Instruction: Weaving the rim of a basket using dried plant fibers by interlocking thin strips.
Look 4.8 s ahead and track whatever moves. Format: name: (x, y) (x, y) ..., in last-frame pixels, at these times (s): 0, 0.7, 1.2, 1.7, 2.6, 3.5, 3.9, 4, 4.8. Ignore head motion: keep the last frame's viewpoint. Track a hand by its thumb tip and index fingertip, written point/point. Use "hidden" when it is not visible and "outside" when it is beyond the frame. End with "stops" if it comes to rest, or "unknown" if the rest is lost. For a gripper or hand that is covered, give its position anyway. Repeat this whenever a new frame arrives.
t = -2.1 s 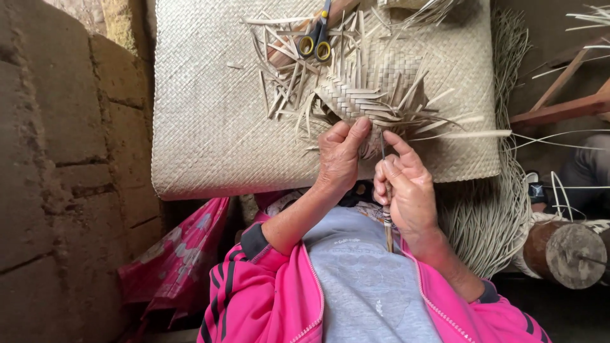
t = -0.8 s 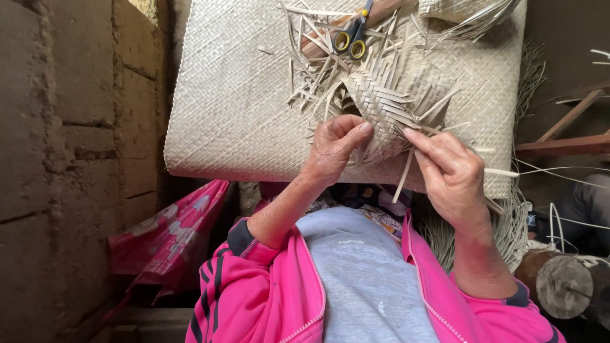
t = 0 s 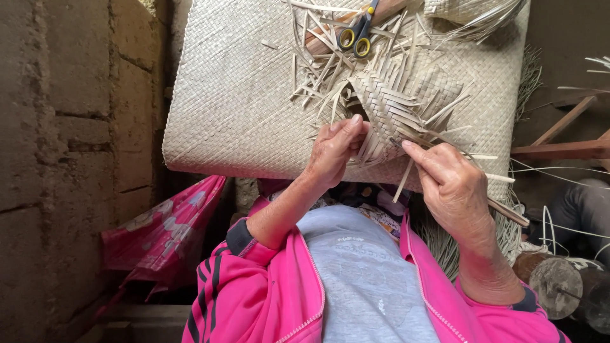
metal weaving tool with wooden handle: (498, 207) (502, 210) (517, 215) (506, 210) (511, 214) (486, 211) (486, 211) (482, 210) (481, 206)
left hand: (358, 115)/(369, 130) (371, 121)/(373, 133) (363, 123)/(365, 133) (368, 122)/(372, 134) (381, 132)/(381, 141) (382, 125)/(379, 143) (385, 130)/(380, 147) stops
right hand: (419, 159)/(403, 147) (419, 162)/(403, 150) (430, 168)/(414, 160) (422, 164)/(403, 155) (426, 170)/(402, 156) (406, 164)/(392, 152) (407, 161)/(397, 152) (403, 161)/(396, 152) (402, 164)/(397, 158)

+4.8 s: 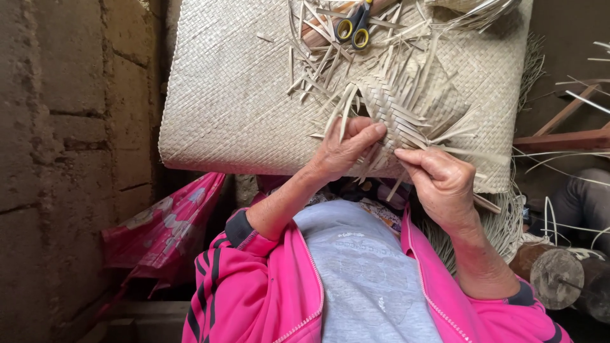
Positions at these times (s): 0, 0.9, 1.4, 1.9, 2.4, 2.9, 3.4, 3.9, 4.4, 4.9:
partly woven fiber basket: (405, 114) (406, 114) (406, 112) (405, 112) (402, 110) (397, 103) (403, 98) (402, 98) (377, 72) (404, 94)
metal weaving tool with wooden handle: (482, 202) (480, 200) (484, 199) (485, 198) (482, 198) (477, 208) (481, 218) (490, 227) (424, 162) (485, 194)
left hand: (383, 128)/(378, 144) (382, 142)/(384, 136) (376, 142)/(373, 140) (375, 141)/(372, 135) (377, 134)/(369, 135) (356, 124)/(354, 121) (379, 134)/(373, 144) (383, 127)/(376, 133) (343, 90)/(343, 101) (377, 131)/(379, 118)
right hand: (401, 159)/(397, 154) (398, 151)/(395, 145) (400, 153)/(398, 148) (399, 155)/(397, 149) (397, 153)/(390, 142) (399, 152)/(384, 133) (415, 167)/(391, 141) (425, 175)/(397, 152) (451, 187)/(436, 163) (398, 146)/(411, 150)

